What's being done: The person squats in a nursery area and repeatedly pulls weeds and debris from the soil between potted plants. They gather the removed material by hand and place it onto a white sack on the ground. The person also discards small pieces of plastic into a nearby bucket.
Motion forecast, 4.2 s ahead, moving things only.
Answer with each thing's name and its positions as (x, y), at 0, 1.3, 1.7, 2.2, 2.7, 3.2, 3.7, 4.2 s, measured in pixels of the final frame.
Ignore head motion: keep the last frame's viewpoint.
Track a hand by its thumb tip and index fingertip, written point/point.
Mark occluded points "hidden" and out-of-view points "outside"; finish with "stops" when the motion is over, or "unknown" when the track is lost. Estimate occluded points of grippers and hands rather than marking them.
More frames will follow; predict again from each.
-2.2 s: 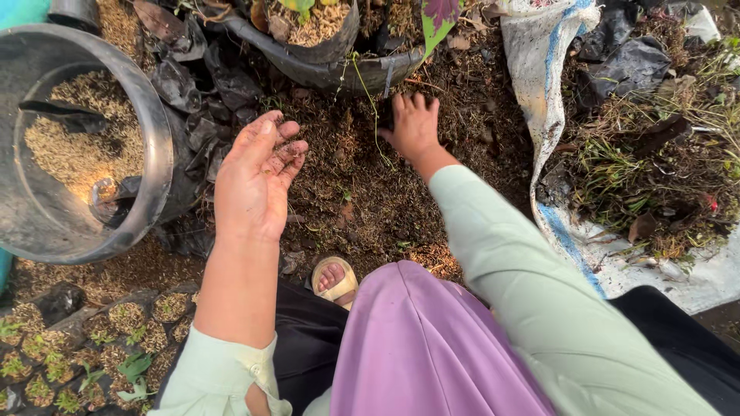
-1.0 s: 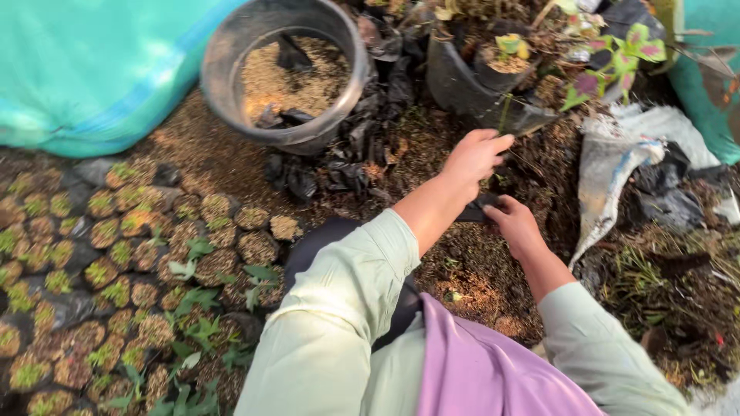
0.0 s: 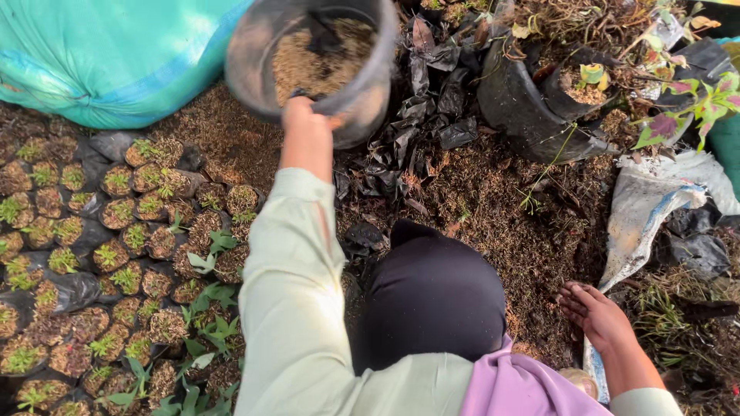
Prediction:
large black plastic bucket with rice husks: (314, 64) (237, 107) stops
bunch of crumpled black plastic bags: (416, 121) (416, 121) (416, 121) (359, 177) (343, 178) (328, 177) (337, 181) (332, 157)
left hand: (313, 99)/(314, 100) (378, 240)/(374, 222) (454, 169)/(455, 126) (364, 167)/(364, 154) (452, 166)/(445, 130) (391, 175)/(386, 152) (459, 94)/(470, 68) (361, 142)/(365, 128)
right hand: (576, 282)/(564, 279) (580, 287)/(576, 285) (552, 250)/(545, 249) (542, 258)/(534, 258) (508, 248)/(510, 239) (448, 223)/(446, 197) (473, 238)/(462, 215) (465, 237)/(462, 214)

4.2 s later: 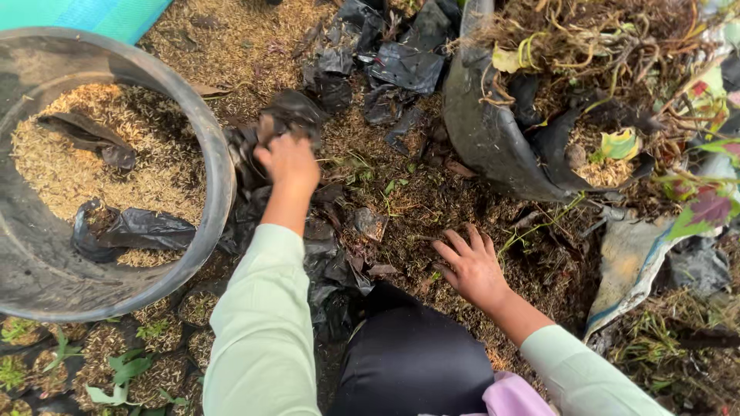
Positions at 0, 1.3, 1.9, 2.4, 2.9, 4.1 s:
bunch of crumpled black plastic bags: (272, 185) (262, 205) (263, 210) (324, 261) stops
soil-covered crumpled black plastic bag: hidden hidden (497, 286) (492, 264) (493, 311) (515, 262)
left hand: (306, 158)/(309, 138) (363, 176)/(356, 152) (301, 213)/(307, 203) (341, 192)/(347, 162) (512, 262)/(516, 239) (514, 270)/(510, 249)
right hand: (442, 268)/(436, 241) (440, 250)/(436, 217) (524, 315)/(524, 295) (496, 240)/(526, 216) (504, 282)/(517, 248) (500, 284)/(510, 272)

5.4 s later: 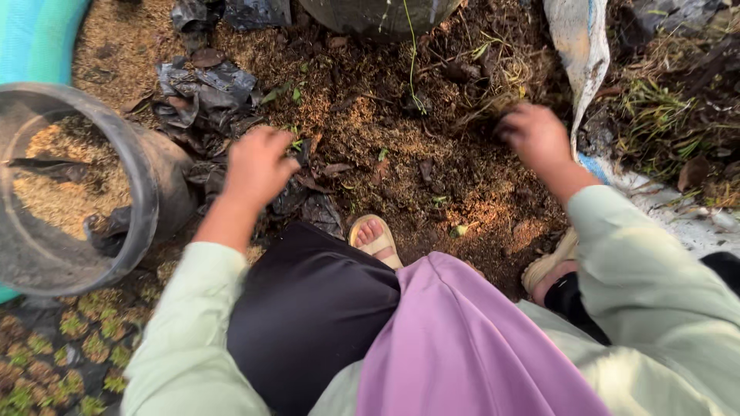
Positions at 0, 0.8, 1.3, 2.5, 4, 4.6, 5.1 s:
bunch of crumpled black plastic bags: (214, 168) (236, 165) (234, 179) (230, 184) (223, 196) stops
soil-covered crumpled black plastic bag: (505, 125) (607, 78) hidden hidden hidden hidden hidden
clump of dry weeds and roots: hidden hidden hidden (434, 101) hidden outside outside
left hand: (298, 162)/(292, 133) (266, 162)/(246, 144) (316, 182)/(316, 156) (282, 189)/(270, 152) (313, 176)/(296, 164) (264, 196)/(260, 161) (303, 194)/(284, 171)
right hand: (508, 138)/(501, 123) (619, 71)/(624, 57) (618, 103)/(627, 86) (451, 99)/(458, 89) unknown

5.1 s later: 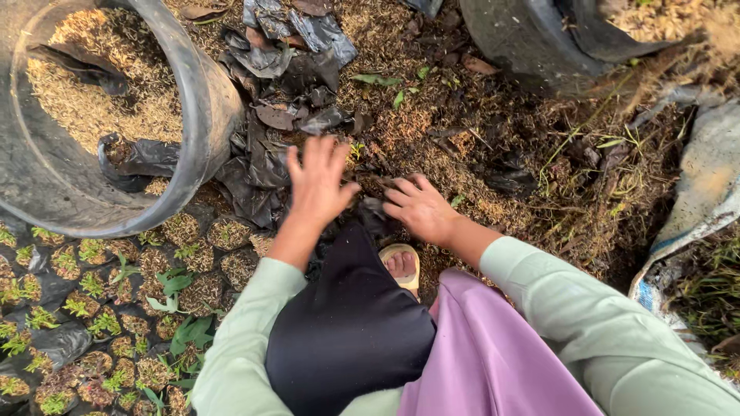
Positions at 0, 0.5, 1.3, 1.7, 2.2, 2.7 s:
left hand: (347, 185)/(338, 152) (331, 170)/(334, 155) (358, 171)/(344, 146) (346, 199)/(360, 178) (338, 192)/(344, 158) (417, 98)/(431, 70)
right hand: (403, 220)/(386, 209) (382, 175)/(366, 157) (473, 156)/(467, 130) (483, 173)/(473, 137) (600, 190)/(611, 176) (484, 188)/(507, 147)

